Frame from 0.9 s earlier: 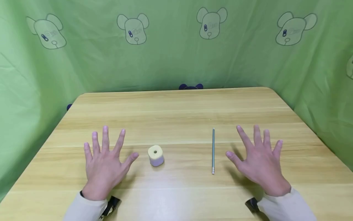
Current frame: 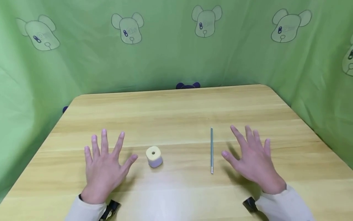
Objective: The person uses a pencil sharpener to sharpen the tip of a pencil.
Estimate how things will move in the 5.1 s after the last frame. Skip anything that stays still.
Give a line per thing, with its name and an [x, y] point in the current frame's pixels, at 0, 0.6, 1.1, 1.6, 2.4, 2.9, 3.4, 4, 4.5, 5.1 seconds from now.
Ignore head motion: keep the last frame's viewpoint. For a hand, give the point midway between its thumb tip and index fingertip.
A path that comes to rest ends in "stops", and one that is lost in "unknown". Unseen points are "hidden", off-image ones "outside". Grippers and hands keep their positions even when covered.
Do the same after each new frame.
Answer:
purple and yellow pencil sharpener: [154, 157] [154, 157] [154, 157] [154, 157] [145, 151] [148, 152] [148, 152] [144, 155] stops
left hand: [139, 142] [149, 143] [155, 143] [155, 144] [159, 150] [161, 152] [161, 152] [159, 155] [158, 153] [157, 152]
right hand: [235, 138] [226, 141] [215, 144] [209, 143] [212, 148] [214, 151] [212, 150] [217, 160] [226, 159] [225, 154]

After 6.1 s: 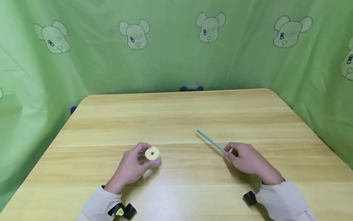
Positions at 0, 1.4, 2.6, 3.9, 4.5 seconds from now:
purple and yellow pencil sharpener: [153, 157] [143, 150] [152, 149] [166, 146] [167, 146]
blue pencil: [219, 147] [214, 142] [209, 139] [199, 144] [197, 145]
left hand: [164, 154] [155, 149] [168, 147] [179, 145] [178, 143]
right hand: [232, 152] [232, 146] [228, 141] [218, 145] [216, 145]

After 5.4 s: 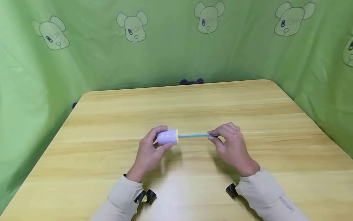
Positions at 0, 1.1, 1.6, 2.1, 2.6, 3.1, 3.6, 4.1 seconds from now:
purple and yellow pencil sharpener: [168, 138] [169, 139] [170, 140] [169, 142] [172, 144] [169, 139] [169, 141] [170, 143]
blue pencil: [197, 136] [198, 136] [197, 136] [197, 138] [199, 142] [196, 133] [196, 137] [197, 141]
left hand: [179, 136] [180, 139] [182, 140] [181, 142] [184, 145] [182, 138] [182, 140] [183, 144]
right hand: [217, 136] [215, 136] [214, 136] [212, 137] [217, 143] [212, 132] [210, 135] [211, 140]

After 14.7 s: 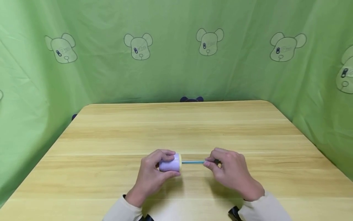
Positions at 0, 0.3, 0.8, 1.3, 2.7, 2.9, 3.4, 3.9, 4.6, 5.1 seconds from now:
purple and yellow pencil sharpener: [170, 163] [170, 162] [168, 159] [168, 160] [169, 157] [169, 159] [169, 161] [170, 161] [162, 158] [165, 160]
blue pencil: [199, 162] [198, 162] [197, 157] [197, 158] [197, 154] [197, 155] [198, 160] [199, 162] [194, 158] [196, 160]
left hand: [185, 168] [184, 166] [183, 163] [183, 164] [183, 160] [183, 162] [183, 165] [183, 166] [175, 152] [180, 155]
right hand: [213, 164] [209, 163] [210, 158] [213, 157] [214, 153] [214, 155] [216, 161] [212, 162] [212, 158] [212, 161]

